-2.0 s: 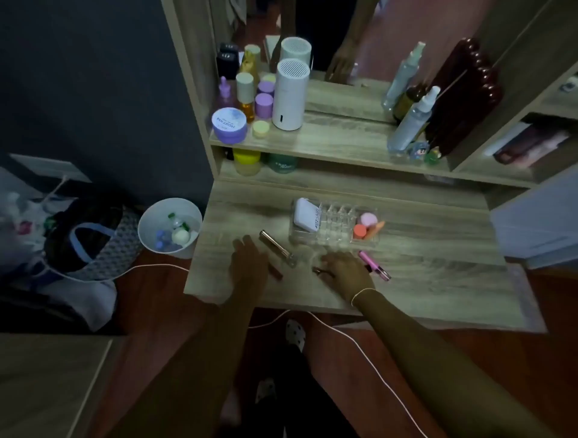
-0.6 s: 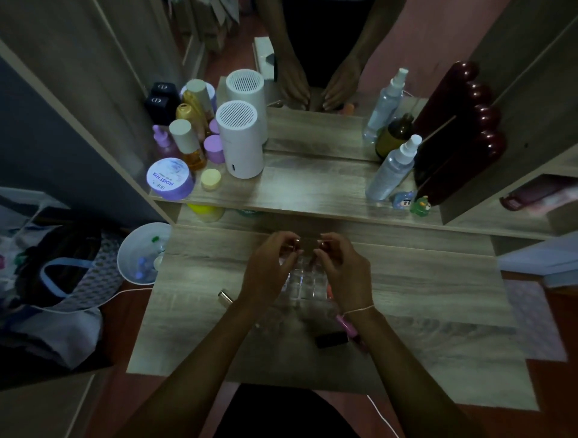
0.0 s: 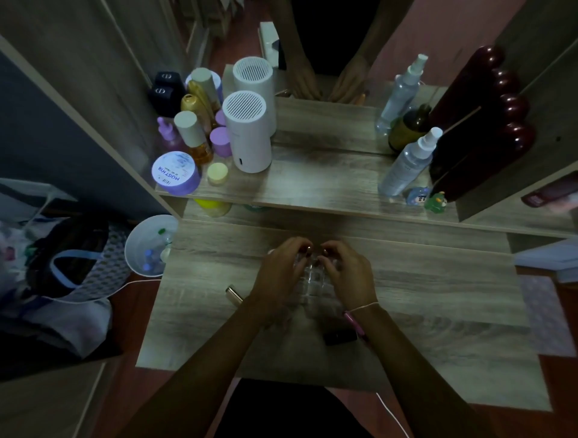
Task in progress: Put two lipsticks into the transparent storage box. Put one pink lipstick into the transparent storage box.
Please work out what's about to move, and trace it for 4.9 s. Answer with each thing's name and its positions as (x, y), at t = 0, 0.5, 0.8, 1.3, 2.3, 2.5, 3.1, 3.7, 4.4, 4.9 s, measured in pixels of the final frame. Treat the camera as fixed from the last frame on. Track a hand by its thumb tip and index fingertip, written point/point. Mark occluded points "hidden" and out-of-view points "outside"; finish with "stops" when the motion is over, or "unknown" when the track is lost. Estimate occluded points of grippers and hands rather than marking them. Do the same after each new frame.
gold lip gloss tube: (237, 297) (237, 297) (237, 297) (237, 297) (248, 304) (242, 298) (282, 262) (299, 269) stops
pink lipstick: (357, 326) (357, 326) (357, 326) (357, 326) (359, 327) (358, 323) (360, 288) (345, 264) (335, 259) (334, 260)
left hand: (306, 257)/(310, 245) (304, 259)/(308, 246) (303, 258)/(305, 243) (293, 263)/(288, 239) (260, 301)/(236, 288) (248, 304)/(234, 286) (292, 274)/(278, 251) (304, 273)/(298, 265) (309, 273)/(305, 270) (305, 278)/(303, 265)
right hand: (321, 260)/(320, 248) (320, 266)/(320, 248) (320, 266)/(322, 247) (328, 270)/(340, 244) (368, 346)/(369, 329) (366, 341)/(365, 324) (357, 294)/(363, 283) (338, 264)/(343, 258) (330, 264)/(333, 256) (329, 268)/(336, 251)

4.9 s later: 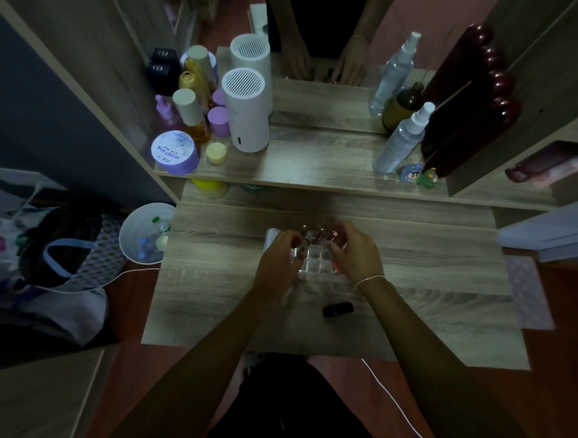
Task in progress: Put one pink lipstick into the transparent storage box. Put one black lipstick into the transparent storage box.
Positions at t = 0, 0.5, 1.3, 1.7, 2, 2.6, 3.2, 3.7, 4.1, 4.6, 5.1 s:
black lipstick: (338, 310) (337, 310) (325, 258) (316, 255) (315, 254) (314, 252) (311, 253) (317, 257) stops
left hand: (304, 254)/(301, 241) (296, 300)/(300, 276) (292, 309)/(300, 278) (291, 311)/(299, 278) (292, 311)/(299, 276) (292, 313)/(299, 277) (292, 312)/(300, 277) (293, 311)/(301, 277) (294, 286)/(295, 252) (272, 297)/(253, 267) (273, 301)/(260, 268)
right hand: (326, 244)/(333, 228) (343, 302)/(342, 290) (322, 266)/(328, 258) (314, 262)/(320, 251) (315, 259)/(319, 250) (318, 259)/(318, 249) (324, 255)/(323, 249) (325, 257)/(325, 248) (324, 261)/(344, 236) (336, 300)/(361, 287) (334, 299)/(358, 276)

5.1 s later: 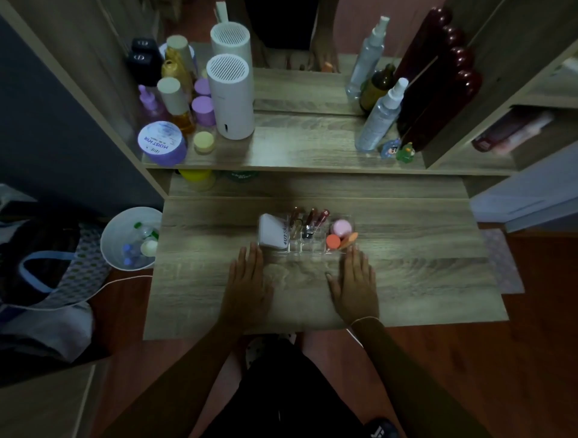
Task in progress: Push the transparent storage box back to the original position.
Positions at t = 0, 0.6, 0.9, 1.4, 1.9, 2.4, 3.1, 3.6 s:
transparent storage box: (307, 235) (313, 235) (326, 240) (348, 240) (382, 235) (412, 225) (418, 217) (418, 214)
left hand: (272, 283)/(256, 254) (276, 287)/(265, 253) (286, 290)/(281, 254) (306, 288)/(302, 254) (348, 284)/(338, 251) (381, 268)/(372, 236) (385, 256)/(379, 228) (386, 251)/(381, 223)
right hand: (330, 275)/(350, 251) (339, 274)/(361, 250) (354, 279)/(374, 255) (378, 280)/(395, 255) (413, 272)/(431, 248) (441, 260)/(457, 237) (445, 252)/(461, 228) (445, 247)/(461, 225)

